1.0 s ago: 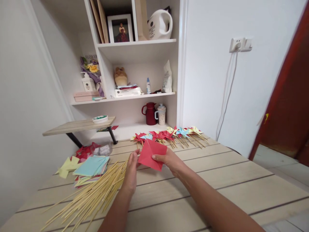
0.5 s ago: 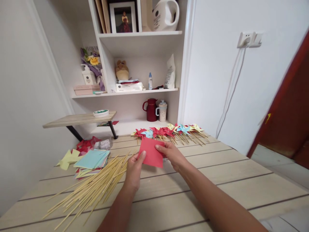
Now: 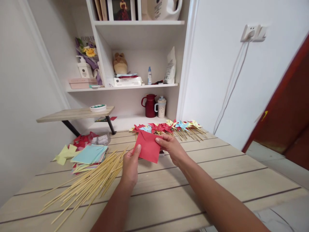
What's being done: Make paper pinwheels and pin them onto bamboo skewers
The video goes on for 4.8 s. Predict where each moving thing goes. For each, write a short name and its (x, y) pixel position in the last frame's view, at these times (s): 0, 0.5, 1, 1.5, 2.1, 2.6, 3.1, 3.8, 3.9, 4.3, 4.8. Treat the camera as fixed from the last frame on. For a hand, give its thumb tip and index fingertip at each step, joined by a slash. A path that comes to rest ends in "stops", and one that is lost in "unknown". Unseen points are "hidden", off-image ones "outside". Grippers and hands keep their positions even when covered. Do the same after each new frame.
red paper square folded into a pinwheel: (148, 146) (149, 145) (154, 142) (153, 153) (139, 147) (133, 146) (138, 145) (141, 146) (141, 147) (140, 150) (146, 149)
left hand: (141, 145)/(144, 142) (136, 145)/(144, 145) (130, 144)/(142, 150) (145, 147)/(150, 144) (139, 145)/(139, 142) (130, 144)/(132, 140) (137, 143)/(140, 139) (147, 150)/(145, 144) (147, 150)/(146, 145) (143, 149)/(142, 146) (146, 152)/(141, 141)
right hand: (156, 139)/(155, 141) (158, 137)/(158, 138) (161, 134)/(162, 136) (156, 141)/(157, 144) (155, 141)/(152, 135) (149, 154)/(139, 149) (146, 151)/(145, 153) (147, 149)/(148, 154) (147, 149)/(148, 154) (148, 148)/(148, 146) (148, 149)/(150, 129)

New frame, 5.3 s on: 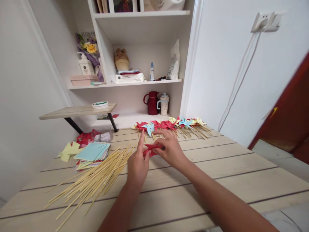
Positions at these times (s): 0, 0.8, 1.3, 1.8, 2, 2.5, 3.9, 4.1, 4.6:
red paper square folded into a pinwheel: (150, 150) (154, 141) (150, 143) (150, 142) (151, 143) (150, 145) (140, 143) stops
left hand: (152, 152)/(142, 134) (151, 146)/(149, 141) (147, 144)/(148, 146) (147, 146)/(148, 150) (148, 146)/(149, 149) (150, 146)/(150, 145) (141, 145)/(142, 145) (139, 145)/(139, 144) (140, 147)/(139, 146)
right hand: (155, 148)/(154, 149) (156, 143)/(155, 142) (153, 143)/(153, 143) (153, 142)/(152, 145) (152, 144)/(152, 145) (151, 147)/(150, 147) (147, 153)/(144, 154) (150, 150)/(144, 147) (148, 152)/(144, 154)

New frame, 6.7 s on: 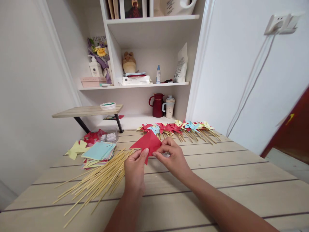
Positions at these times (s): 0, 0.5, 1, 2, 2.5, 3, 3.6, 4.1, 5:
red paper square folded into a pinwheel: (147, 144) (149, 145) (150, 147) (159, 149) (157, 151) (157, 152) (141, 147) (145, 148) (149, 148)
left hand: (149, 149)/(149, 149) (151, 150)/(151, 149) (147, 150)/(148, 151) (142, 145)/(128, 135) (153, 150)/(152, 151) (155, 151)/(153, 151) (138, 146)/(137, 147) (142, 147)/(142, 147) (148, 149)/(147, 149)
right hand: (154, 152)/(156, 156) (154, 153)/(156, 156) (159, 148)/(162, 131) (156, 151)/(157, 150) (156, 153)/(156, 152) (154, 154)/(154, 151) (156, 152)/(156, 136) (155, 156)/(148, 154) (155, 152)/(154, 155)

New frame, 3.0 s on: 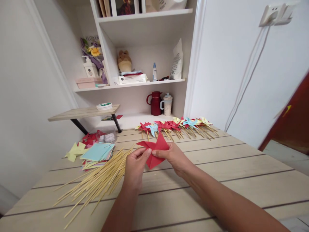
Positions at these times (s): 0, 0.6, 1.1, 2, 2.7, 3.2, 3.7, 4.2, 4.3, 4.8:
red paper square folded into a pinwheel: (154, 151) (138, 146) (142, 147) (146, 147) (145, 146) (151, 151) (155, 152) (154, 147) (153, 149) (152, 151)
left hand: (152, 150)/(151, 150) (135, 146)/(135, 146) (139, 147)/(140, 147) (145, 148)/(144, 148) (143, 147)/(144, 147) (149, 151)/(151, 151) (152, 151)/(151, 147) (153, 149)/(151, 146) (155, 152)/(151, 149) (154, 150)/(152, 150)
right hand: (151, 153)/(152, 150) (153, 150)/(152, 135) (152, 155)/(145, 153) (152, 150)/(151, 154) (152, 149)/(152, 147) (152, 152)/(152, 145) (154, 152)/(156, 156) (154, 148)/(153, 146) (154, 148)/(153, 147) (151, 152)/(150, 151)

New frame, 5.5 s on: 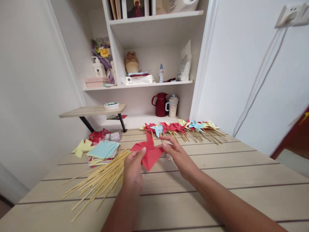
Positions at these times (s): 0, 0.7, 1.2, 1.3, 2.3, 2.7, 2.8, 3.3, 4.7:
red paper square folded into a pinwheel: (148, 151) (145, 150) (148, 149) (148, 149) (151, 149) (151, 149) (151, 149) (151, 149) (161, 151)
left hand: (148, 148)/(147, 148) (144, 147)/(144, 148) (150, 148)/(149, 151) (150, 148)/(149, 151) (152, 148)/(151, 150) (153, 149)/(152, 150) (152, 148)/(151, 149) (152, 148)/(151, 150) (155, 153)/(153, 144)
right hand: (161, 144)/(159, 139) (155, 159)/(150, 155) (155, 156)/(153, 157) (155, 155)/(154, 157) (157, 150)/(159, 156) (157, 150)/(160, 157) (157, 150)/(159, 155) (153, 157)/(156, 139) (165, 151)/(166, 154)

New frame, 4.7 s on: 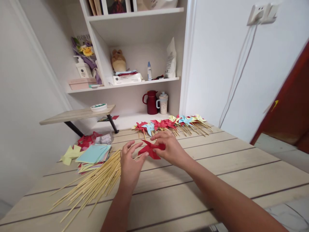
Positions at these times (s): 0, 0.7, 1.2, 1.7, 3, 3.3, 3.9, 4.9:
red paper square folded into a pinwheel: (151, 150) (151, 154) (150, 154) (142, 150) (140, 148) (140, 149) (142, 150) (143, 151)
small metal pin: hidden hidden hidden (162, 156) hidden hidden hidden (165, 166)
left hand: (146, 152)/(143, 144) (147, 155)/(149, 155) (148, 154)/(150, 156) (142, 150)/(139, 149) (139, 150)/(138, 151) (140, 150)/(138, 151) (143, 150)/(140, 151) (143, 151)/(141, 152)
right hand: (155, 149)/(155, 152) (154, 153)/(153, 156) (153, 151)/(151, 152) (168, 136)/(167, 137) (163, 155)/(161, 156) (164, 157)/(162, 160) (164, 163)/(162, 164) (166, 167)/(163, 164)

